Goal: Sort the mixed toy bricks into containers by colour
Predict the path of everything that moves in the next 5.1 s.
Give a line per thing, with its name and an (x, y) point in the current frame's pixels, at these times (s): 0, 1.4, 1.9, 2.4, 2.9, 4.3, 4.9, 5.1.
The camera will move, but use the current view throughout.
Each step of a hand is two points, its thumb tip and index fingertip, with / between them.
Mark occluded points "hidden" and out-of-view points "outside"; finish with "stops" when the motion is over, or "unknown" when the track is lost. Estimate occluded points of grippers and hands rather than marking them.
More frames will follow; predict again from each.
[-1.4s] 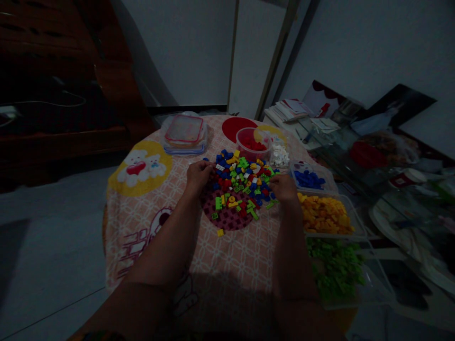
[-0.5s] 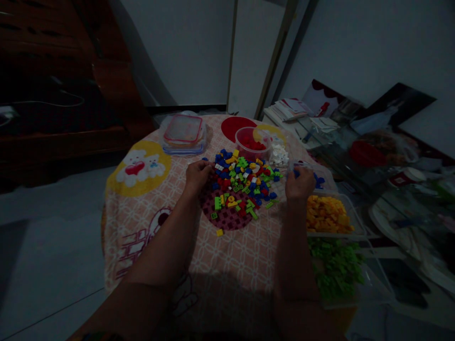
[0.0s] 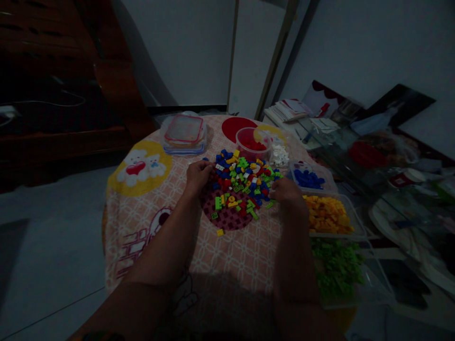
right hand: (271, 195)/(271, 191) (280, 172)/(275, 170) (257, 176)/(251, 174) (270, 186)/(265, 188) (265, 190)/(264, 187) unknown

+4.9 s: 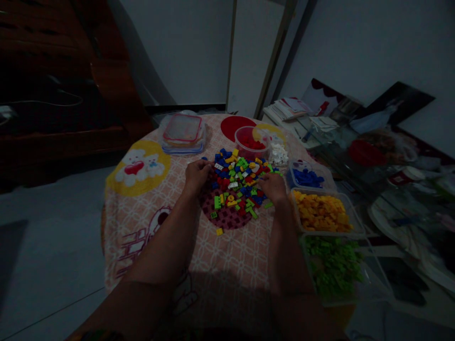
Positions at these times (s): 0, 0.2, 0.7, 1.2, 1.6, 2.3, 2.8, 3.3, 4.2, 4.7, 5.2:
blue brick: (266, 197) (266, 197) (266, 197) (266, 197) (265, 194) (296, 171) (296, 172) hidden hidden hidden hidden
right hand: (258, 181)/(258, 183) (266, 171)/(266, 170) (298, 170)/(307, 165) (270, 194)/(268, 193) (264, 194)/(264, 196) (294, 173)/(295, 167) (292, 173)/(291, 168) (261, 189)/(257, 189) unknown

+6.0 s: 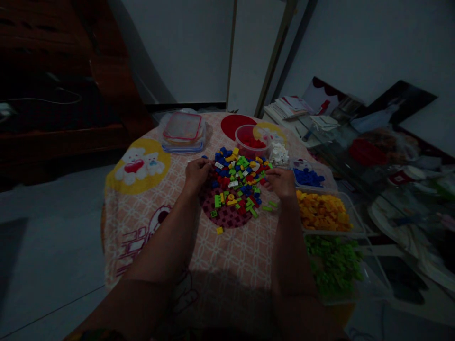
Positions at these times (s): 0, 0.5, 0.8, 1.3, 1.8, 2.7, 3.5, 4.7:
blue brick: (269, 177) (306, 169) hidden hidden hidden hidden hidden hidden
right hand: (266, 177)/(263, 176) (297, 167)/(300, 162) (254, 185)/(258, 192) (263, 183)/(259, 184) (254, 194)/(255, 194) (306, 167)/(310, 163) (250, 189)/(248, 187) (290, 163)/(289, 163)

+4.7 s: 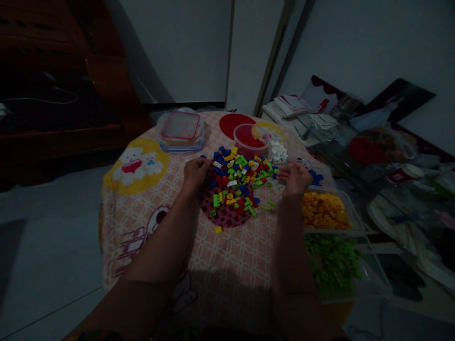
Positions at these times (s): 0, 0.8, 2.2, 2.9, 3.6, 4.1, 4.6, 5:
right hand: (288, 162)/(288, 162) (244, 187)/(244, 194) (263, 191)/(263, 191) (251, 200)/(248, 200) (294, 162)/(299, 162) (299, 164)/(321, 156) (268, 182)/(267, 186) (256, 202)/(258, 202)

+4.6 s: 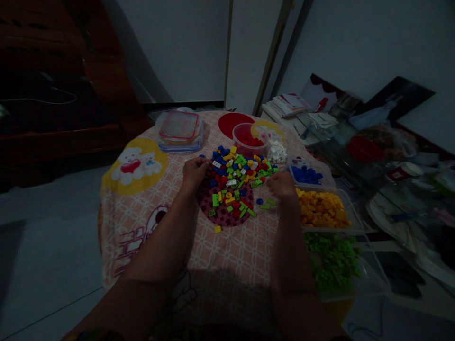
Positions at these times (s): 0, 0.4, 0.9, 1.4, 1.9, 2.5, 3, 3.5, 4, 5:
right hand: (268, 181)/(267, 185) (256, 201)/(257, 201) (288, 159)/(289, 160) (304, 168)/(327, 159) (250, 189)/(247, 188) (247, 182)/(248, 182) (302, 166)/(316, 165) (255, 169)/(255, 169) (234, 182)/(236, 183) (247, 166)/(245, 169)

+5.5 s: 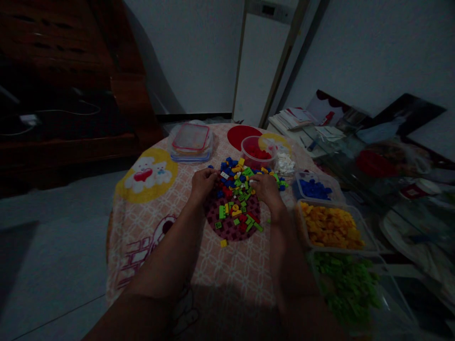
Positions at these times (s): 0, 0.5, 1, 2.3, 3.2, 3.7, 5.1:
right hand: (251, 184)/(246, 182) (274, 166)/(272, 166) (279, 170)/(277, 163) (287, 167)/(291, 163) (248, 189)/(245, 184) (247, 183)/(246, 188) (247, 188)/(240, 190)

